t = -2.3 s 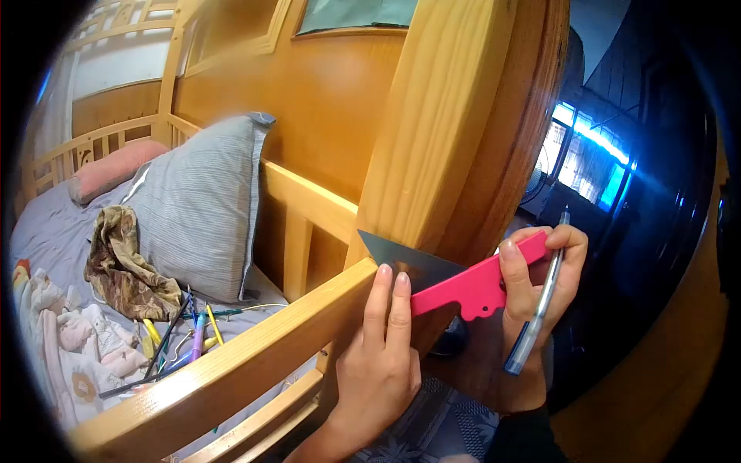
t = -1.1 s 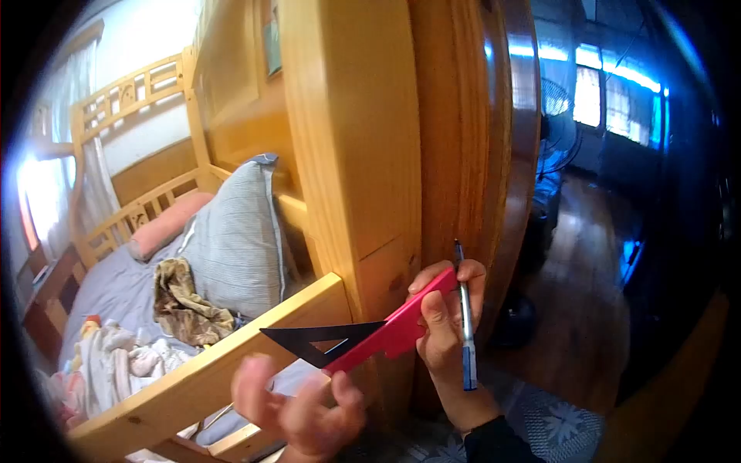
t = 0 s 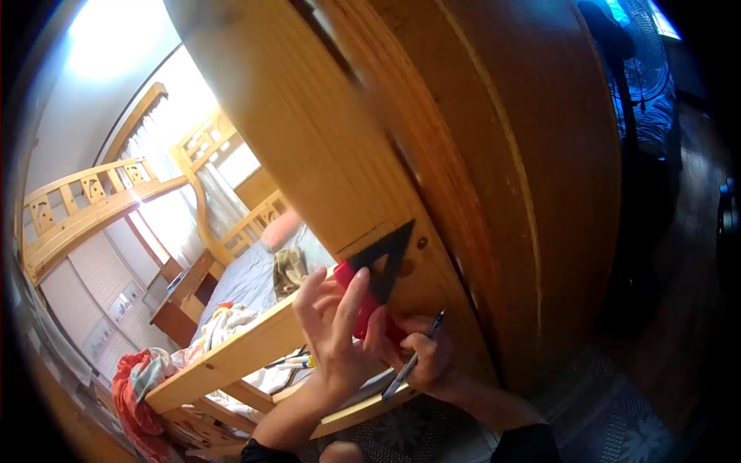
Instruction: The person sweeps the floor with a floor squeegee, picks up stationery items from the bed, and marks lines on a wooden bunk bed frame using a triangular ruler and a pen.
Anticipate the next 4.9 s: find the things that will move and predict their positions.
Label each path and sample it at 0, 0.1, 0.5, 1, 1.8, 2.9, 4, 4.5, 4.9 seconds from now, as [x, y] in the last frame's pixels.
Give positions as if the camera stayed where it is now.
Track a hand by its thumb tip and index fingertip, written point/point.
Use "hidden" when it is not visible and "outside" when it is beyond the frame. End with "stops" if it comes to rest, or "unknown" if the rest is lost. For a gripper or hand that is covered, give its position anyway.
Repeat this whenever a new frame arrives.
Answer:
black triangular ruler: [383, 259] [390, 259] [374, 251] [373, 251] [374, 248] [384, 240] [387, 291] [378, 299] [381, 311]
pink plastic ruler: [367, 308] [367, 303] [354, 296] [352, 295] [352, 294] [357, 285] [294, 269] [299, 276] [278, 261]
pen with blue cap: [412, 359] [412, 358] [408, 356] [407, 354] [410, 336] [408, 314] [418, 355] [436, 335] [439, 334]
left hand: [373, 306]/[359, 271] [374, 306]/[366, 269] [368, 299]/[364, 259] [367, 295]/[367, 255] [375, 298]/[368, 254] [383, 295]/[379, 246] [305, 255]/[309, 235] [304, 278]/[310, 250] [285, 242]/[290, 235]
right hand: [379, 338]/[404, 335] [382, 339]/[404, 335] [378, 334]/[397, 330] [377, 336]/[396, 329] [375, 321]/[398, 301] [381, 299]/[401, 278] [391, 332]/[407, 329] [425, 307]/[410, 294] [424, 302]/[410, 293]

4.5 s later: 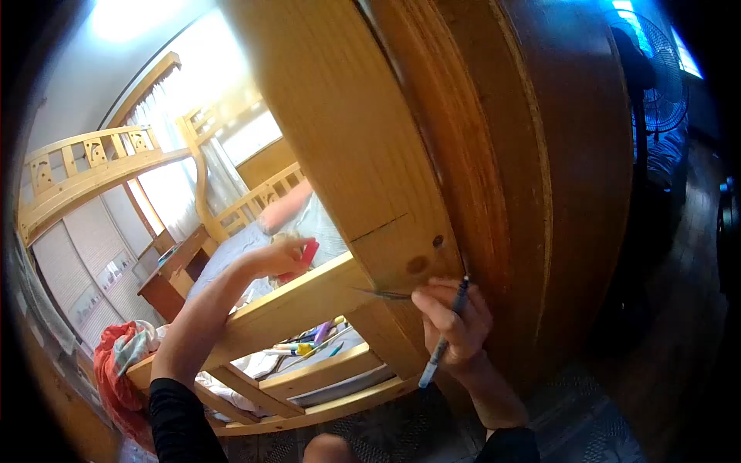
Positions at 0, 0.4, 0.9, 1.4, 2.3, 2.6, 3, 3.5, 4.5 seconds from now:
black triangular ruler: [388, 294] [389, 307] [401, 261] [398, 235] [398, 232] [397, 232] [398, 230] [399, 230] [405, 230]
pink plastic ruler: [299, 262] [280, 244] [373, 338] [354, 313] stops
pen with blue cap: [443, 336] [446, 335] [436, 279] [428, 293] [430, 285] [429, 287] [430, 286] [436, 278] [476, 293]
left hand: [304, 264]/[313, 236] [290, 225]/[296, 219] [396, 321]/[409, 288] [393, 298]/[400, 268] [399, 295]/[398, 260] [397, 295]/[401, 256] [393, 296]/[403, 263] [408, 287]/[405, 254] [403, 293]/[412, 247]
right hand: [433, 306]/[423, 292] [434, 301]/[422, 291] [419, 257]/[418, 242] [419, 268]/[414, 248] [417, 269]/[414, 251] [417, 270]/[413, 250] [417, 271]/[416, 250] [414, 270]/[419, 248] [450, 238]/[454, 226]

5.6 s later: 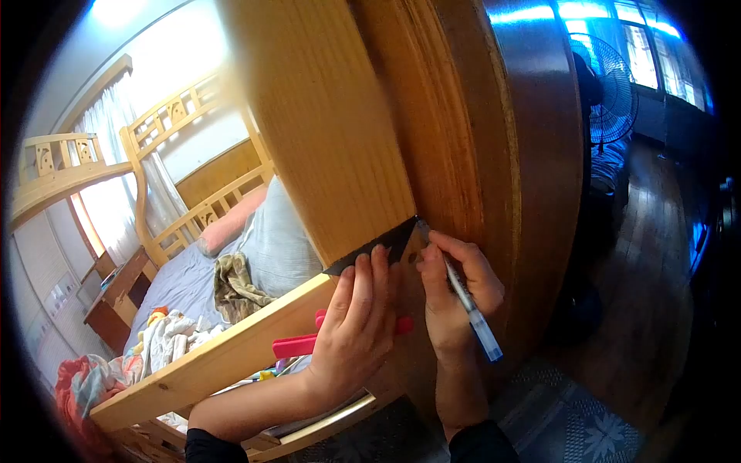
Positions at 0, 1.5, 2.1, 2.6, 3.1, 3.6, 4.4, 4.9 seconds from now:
pen with blue cap: [461, 292] [465, 297] [467, 290] [446, 303] [457, 297] [477, 283] [433, 284] [437, 281]
left hand: [380, 309]/[387, 265] [381, 310]/[386, 266] [379, 310]/[386, 267] [378, 312]/[383, 269] [379, 311]/[386, 267] [379, 311]/[386, 267] [379, 323]/[381, 282] [383, 322]/[381, 282]
right hand: [432, 247]/[436, 233] [427, 249]/[428, 235] [431, 243]/[435, 231] [405, 262]/[406, 252] [422, 251]/[422, 240] [436, 237]/[438, 227] [379, 267]/[375, 260] [387, 263]/[381, 258]

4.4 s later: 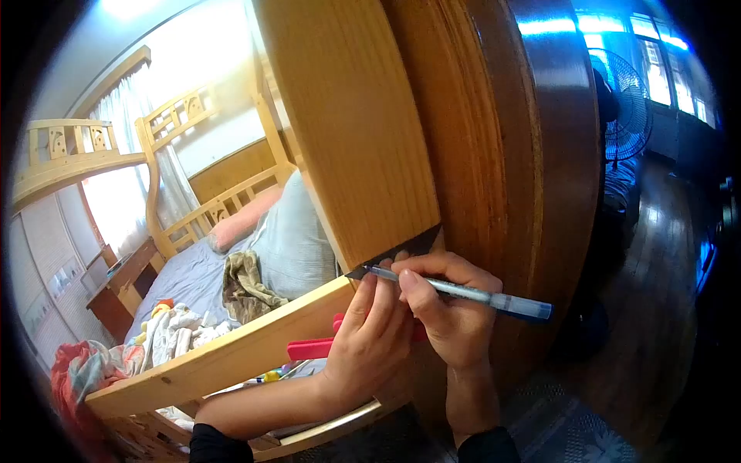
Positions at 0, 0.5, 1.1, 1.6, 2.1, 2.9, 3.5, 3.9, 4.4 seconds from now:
black triangular ruler: [401, 251] [401, 251] [400, 250] [400, 249] [402, 251] [403, 252] [403, 252] [405, 254] [398, 270]
pink plastic ruler: [354, 344] [356, 342] [354, 343] [358, 343] [359, 343] [357, 342] [359, 342] [359, 341] [373, 342]
pen with blue cap: [459, 291] [462, 288] [453, 288] [473, 286] [497, 282] [504, 280] [508, 278] [512, 276] [520, 336]
left hand: [396, 328]/[402, 287] [401, 328]/[401, 287] [397, 330]/[403, 290] [401, 326]/[404, 284] [402, 319]/[409, 273] [401, 318]/[408, 274] [400, 317]/[410, 272] [402, 320]/[412, 275] [394, 307]/[405, 283]
right hand: [406, 271]/[402, 265] [415, 268]/[407, 262] [406, 269]/[397, 266] [425, 261]/[420, 257] [448, 245]/[448, 242] [462, 236]/[462, 233] [468, 235]/[465, 237] [471, 230]/[468, 233] [514, 321]/[511, 303]

